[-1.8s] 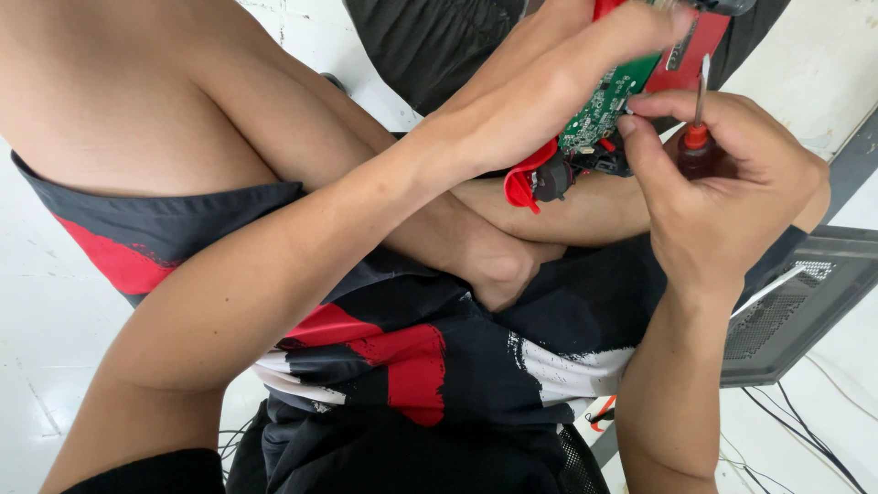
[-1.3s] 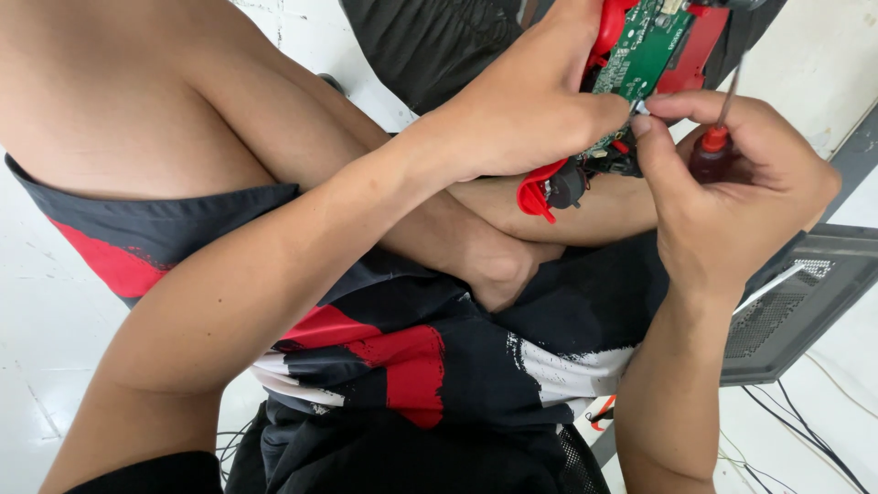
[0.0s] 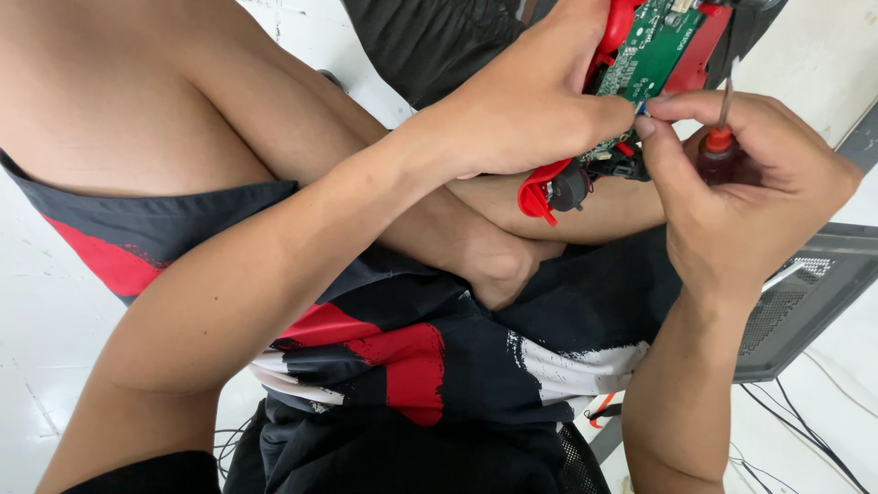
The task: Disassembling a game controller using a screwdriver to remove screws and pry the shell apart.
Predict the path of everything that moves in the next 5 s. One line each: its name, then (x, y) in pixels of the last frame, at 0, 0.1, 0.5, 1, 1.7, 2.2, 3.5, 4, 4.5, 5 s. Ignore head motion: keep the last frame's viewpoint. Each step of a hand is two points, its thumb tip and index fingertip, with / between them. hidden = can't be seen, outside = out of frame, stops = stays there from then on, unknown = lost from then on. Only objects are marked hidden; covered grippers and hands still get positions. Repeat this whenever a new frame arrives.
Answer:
red controller half with green circuit board: (641, 71) (643, 73) (642, 75) (642, 77) (646, 79) (646, 77) (664, 100) stops
red-handled screwdriver: (719, 137) (719, 137) (726, 139) (714, 143) (744, 126) (736, 136) (768, 181) (765, 181) (767, 178) (760, 189)
left hand: (622, 108)/(653, 18) (624, 109)/(658, 15) (621, 110)/(653, 39) (620, 118)/(660, 21) (618, 119)/(675, 5) (619, 115)/(677, 5) (635, 136)/(698, 16) (630, 139)/(696, 33) (646, 144)/(709, 30) (635, 145)/(701, 38)
right hand: (659, 108)/(657, 105) (657, 113)/(656, 107) (658, 111)/(662, 106) (652, 120)/(655, 106) (663, 108)/(698, 101) (661, 107)/(698, 87) (711, 141)/(713, 133) (693, 141)/(708, 140) (703, 141)/(708, 141) (692, 146)/(700, 147)

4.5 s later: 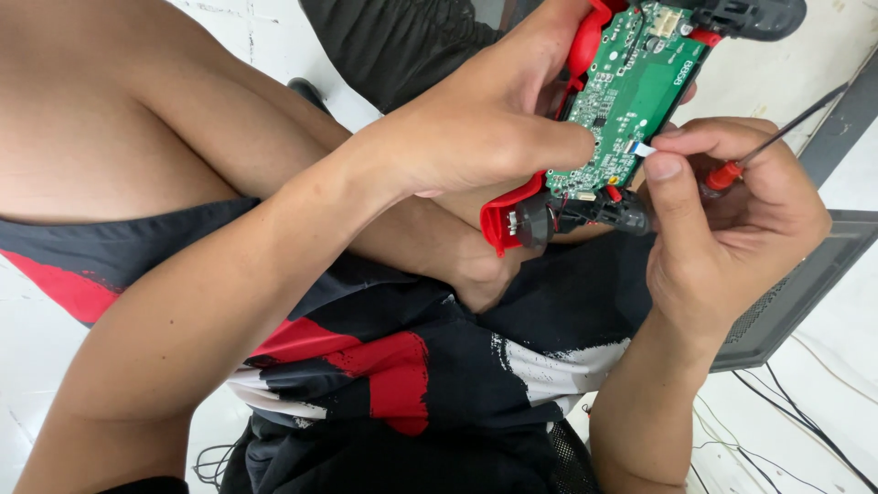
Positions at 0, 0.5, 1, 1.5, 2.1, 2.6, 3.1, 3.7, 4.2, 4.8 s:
red controller half with green circuit board: (624, 103) (623, 104) (629, 95) (614, 85) (611, 92) (593, 87) (571, 5) outside outside outside
red-handled screwdriver: (726, 174) (719, 186) (703, 183) (654, 182) (699, 152) (705, 149) (693, 148) (782, 73) (774, 159) (766, 240)
left hand: (605, 145)/(658, 30) (595, 147)/(650, 37) (582, 137)/(592, 78) (584, 131)/(601, 65) (595, 134)/(639, 23) (596, 132)/(638, 40) (590, 34)/outside outside outside outside
right hand: (662, 140)/(668, 139) (651, 145)/(660, 145) (647, 136)/(652, 146) (612, 132)/(605, 142) (616, 125)/(660, 128) (679, 134)/(675, 111) (666, 140)/(671, 105) (748, 88)/(813, 37) (694, 343)/(690, 340) (787, 244)/(761, 223)

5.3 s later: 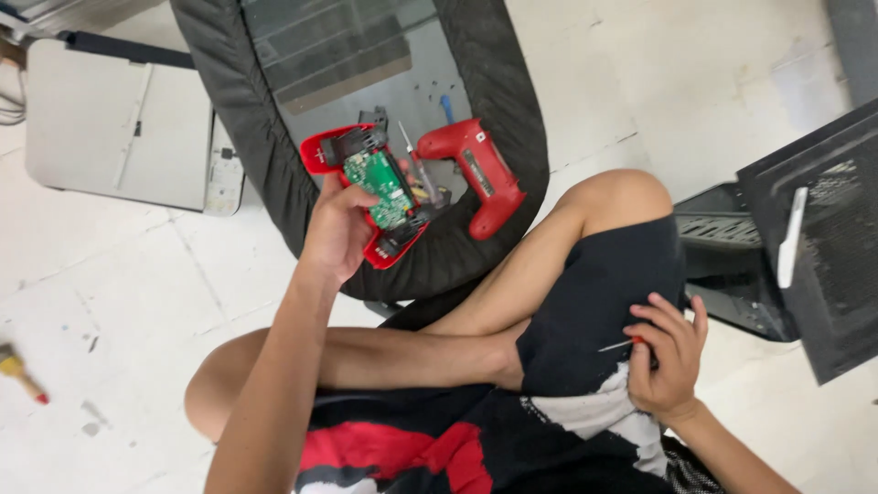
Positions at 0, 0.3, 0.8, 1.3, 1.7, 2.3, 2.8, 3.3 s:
red controller half with green circuit board: (379, 189) (377, 173) (394, 191) (385, 188) (393, 190) (437, 211) (449, 219) (356, 173)
red-handled screwdriver: (635, 340) (652, 356) (555, 219) (590, 201) hidden hidden hidden (570, 220)
red controller back shell: (481, 173) (481, 173) (528, 218) (574, 202) (601, 207) (567, 227) (581, 223) (546, 212)
left hand: (379, 203)/(377, 158) (379, 181)/(384, 136) (394, 192)/(384, 140) (385, 187)/(377, 135) (398, 187)/(390, 137) (438, 221)/(426, 147) (454, 229)/(440, 160) (377, 176)/(353, 130)
right hand: (647, 338)/(630, 334) (649, 345)/(638, 345) (519, 242)/(553, 204) (557, 212)/(567, 199) (603, 209)/(555, 183) (572, 257)/(521, 213) (583, 265)/(531, 207) (529, 232)/(561, 222)

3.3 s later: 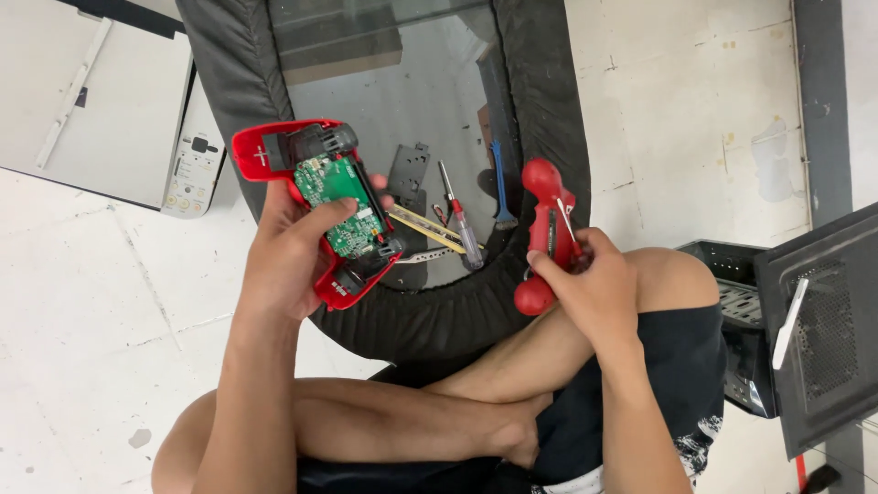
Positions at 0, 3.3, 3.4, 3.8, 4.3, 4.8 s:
red controller half with green circuit board: (336, 206) (365, 235) (365, 257) (353, 301) (400, 222) (404, 342)
red-handled screwdriver: (575, 244) hidden outside outside (644, 480) (566, 331)
red controller back shell: (549, 236) outside stops
left hand: (359, 210)/(333, 156) (382, 234)/(367, 176) (379, 254)/(365, 194) (368, 301)/(365, 252) (394, 243)/(383, 156) (428, 378)/(377, 262)

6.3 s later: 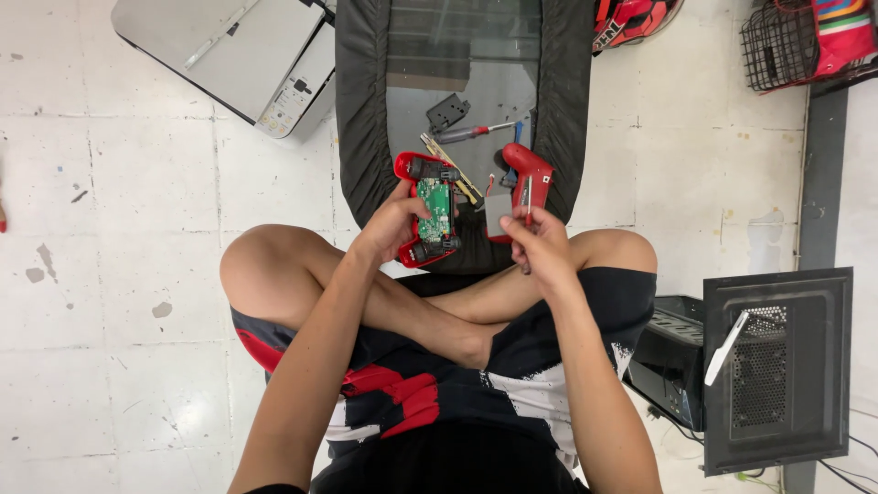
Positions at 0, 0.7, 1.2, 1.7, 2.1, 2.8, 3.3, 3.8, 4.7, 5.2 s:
red controller half with green circuit board: (432, 210) (436, 210) (438, 210) (440, 212) (439, 213) (429, 208) (415, 207) (413, 208) (429, 225) (434, 228)
red-handled screwdriver: (528, 220) (517, 235) (487, 218) (481, 222) (484, 221) (513, 199) (475, 106) (475, 72) (474, 205) (469, 210)
gray rectangular battery: (498, 214) (489, 228) (453, 220) (442, 220) (442, 222) (483, 188) (483, 179) (483, 171) stops
black plastic battery tray: (447, 113) (447, 113) (447, 113) (447, 113) (447, 113) (447, 113) (447, 113) (416, 79) (424, 235) (422, 232)
left hand: (451, 221)/(429, 160) (459, 220)/(434, 163) (446, 220)/(434, 163) (445, 226)/(436, 165) (447, 227)/(438, 157) (438, 217)/(424, 158) (417, 212)/(404, 163) (404, 212)/(415, 176) (429, 223)/(426, 176) (436, 238)/(433, 182)
right hand: (503, 218)/(511, 216) (490, 235)/(499, 232) (458, 230)/(466, 218) (453, 228)/(458, 217) (457, 229)/(462, 218) (489, 199)/(493, 193) (467, 121)/(472, 122) (470, 71)/(476, 75) (452, 212)/(456, 200) (448, 214)/(455, 209)

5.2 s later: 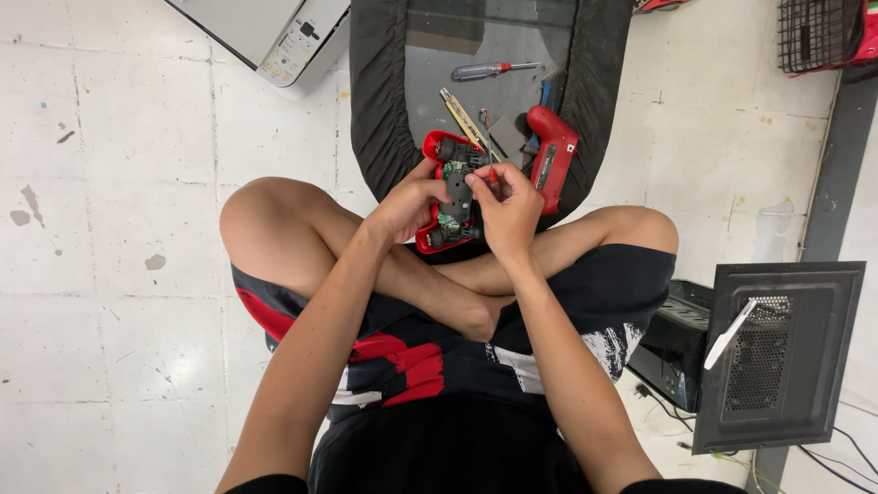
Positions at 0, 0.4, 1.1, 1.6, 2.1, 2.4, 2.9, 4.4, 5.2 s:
red-handled screwdriver: (492, 174) (487, 178) (486, 186) (488, 190) (521, 208) (502, 202) stops
left hand: (456, 203)/(454, 142) (461, 210)/(454, 146) (470, 209)/(451, 144) (470, 205)/(450, 142) (469, 205)/(454, 142) (468, 202)/(451, 143) (480, 200)/(456, 138) (480, 212)/(463, 150) (489, 205)/(463, 144)
right hand: (470, 177)/(477, 173) (465, 180)/(475, 176) (465, 182)/(475, 179) (464, 183)/(474, 181) (485, 193)/(493, 180) (466, 202)/(472, 197) stops

